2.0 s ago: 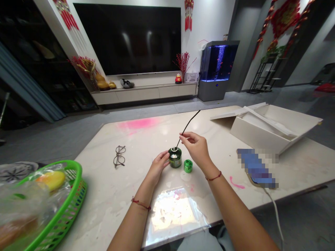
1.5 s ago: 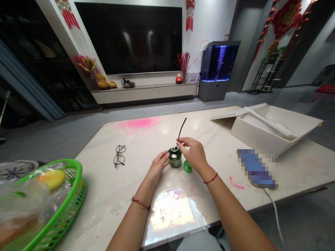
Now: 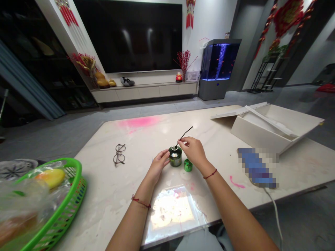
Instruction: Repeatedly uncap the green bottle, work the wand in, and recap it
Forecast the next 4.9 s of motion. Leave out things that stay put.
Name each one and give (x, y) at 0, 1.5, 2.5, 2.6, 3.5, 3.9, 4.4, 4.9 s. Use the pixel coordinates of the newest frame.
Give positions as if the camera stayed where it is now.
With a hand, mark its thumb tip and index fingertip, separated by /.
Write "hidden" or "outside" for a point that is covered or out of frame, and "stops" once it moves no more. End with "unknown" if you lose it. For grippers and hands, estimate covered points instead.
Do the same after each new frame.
green glass bottle: (175, 156) (175, 156) (174, 155) (175, 155) (174, 152) stops
thin black reed wand: (184, 135) (182, 134) (182, 134) (182, 134) (182, 134) (179, 132) (177, 128) (177, 128)
right hand: (179, 141)/(177, 143) (183, 150)/(183, 146) (172, 162)/(175, 151) (173, 163)/(175, 150) (170, 160)/(174, 149) (170, 159)/(173, 148) (170, 157)/(171, 145) (171, 158)/(173, 141)

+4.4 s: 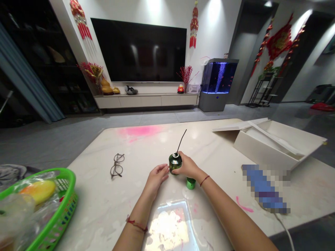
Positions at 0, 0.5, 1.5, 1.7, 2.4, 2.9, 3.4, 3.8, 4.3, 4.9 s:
green glass bottle: (175, 163) (175, 163) (175, 158) (174, 158) (173, 153) (172, 149) (172, 146) stops
thin black reed wand: (181, 140) (181, 140) (179, 137) (178, 136) (177, 133) (176, 130) (176, 128) stops
right hand: (173, 172)/(174, 157) (173, 172)/(176, 154) (173, 166)/(176, 153) (174, 164)/(176, 153) (171, 159)/(175, 149) (170, 155)/(175, 145) (170, 153)/(174, 143) (169, 152)/(174, 142) (168, 151)/(175, 142) (168, 147)/(176, 139)

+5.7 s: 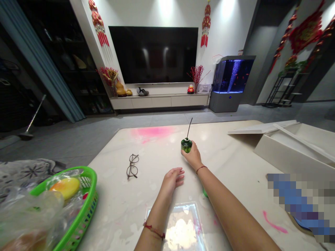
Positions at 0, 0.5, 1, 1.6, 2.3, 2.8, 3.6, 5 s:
thin black reed wand: (189, 128) (189, 128) (188, 127) (187, 128) (185, 128) (184, 129) (180, 129) (177, 132)

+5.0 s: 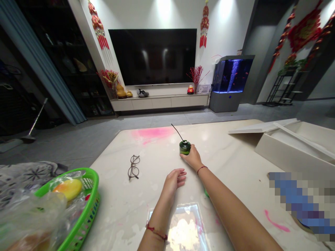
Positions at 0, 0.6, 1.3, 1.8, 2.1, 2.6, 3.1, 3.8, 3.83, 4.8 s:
thin black reed wand: (178, 132) (177, 134) (180, 135) (182, 135) (183, 136) (187, 137) (190, 137) (192, 135) stops
right hand: (181, 154)/(188, 146) (180, 154)/(188, 143) (183, 151)/(189, 141) (183, 151)/(189, 141) (181, 151)/(190, 141) (183, 151)/(191, 141) (183, 151)/(190, 140) (181, 153)/(191, 139) (181, 153)/(191, 139) (183, 157)/(187, 148)

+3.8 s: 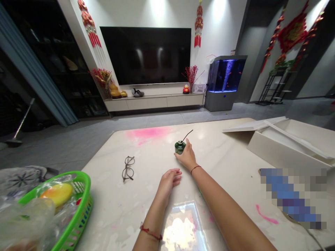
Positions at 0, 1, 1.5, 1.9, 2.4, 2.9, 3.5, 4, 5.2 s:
left hand: (177, 171)/(179, 170) (177, 172)/(180, 171) (177, 172)/(180, 171) (177, 172)/(180, 171) (177, 171)/(179, 171) (177, 172)/(180, 171) (177, 172)/(180, 171) (178, 171)/(180, 171) (174, 166)/(171, 183)
right hand: (176, 153)/(186, 139) (178, 157)/(182, 148) (178, 157)/(183, 150) (178, 153)/(183, 146) (181, 142)/(182, 138) (184, 140)/(183, 140) (185, 138)/(183, 139) (183, 138)/(182, 139) (195, 157)/(202, 173)

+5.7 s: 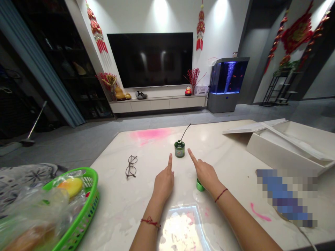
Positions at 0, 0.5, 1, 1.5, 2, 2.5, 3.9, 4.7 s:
green glass bottle: (180, 149) (180, 149) (180, 149) (179, 149) (179, 151) (179, 162) stops
thin black reed wand: (185, 131) (185, 131) (185, 131) (185, 132) (186, 133) (185, 141) (197, 158) (197, 158)
left hand: (174, 174)/(170, 157) (176, 173)/(178, 173) (174, 173)/(176, 174) (173, 173)/(176, 174) (173, 172)/(176, 173) (177, 173)/(171, 160) (177, 174)/(174, 162) (177, 174)/(174, 162)
right hand: (200, 168)/(189, 153) (194, 165)/(196, 170) (186, 153)/(187, 149) (176, 150)/(180, 142) (176, 152)/(179, 146) (177, 162)/(178, 152) (181, 154)/(180, 154) (180, 155)/(179, 156)

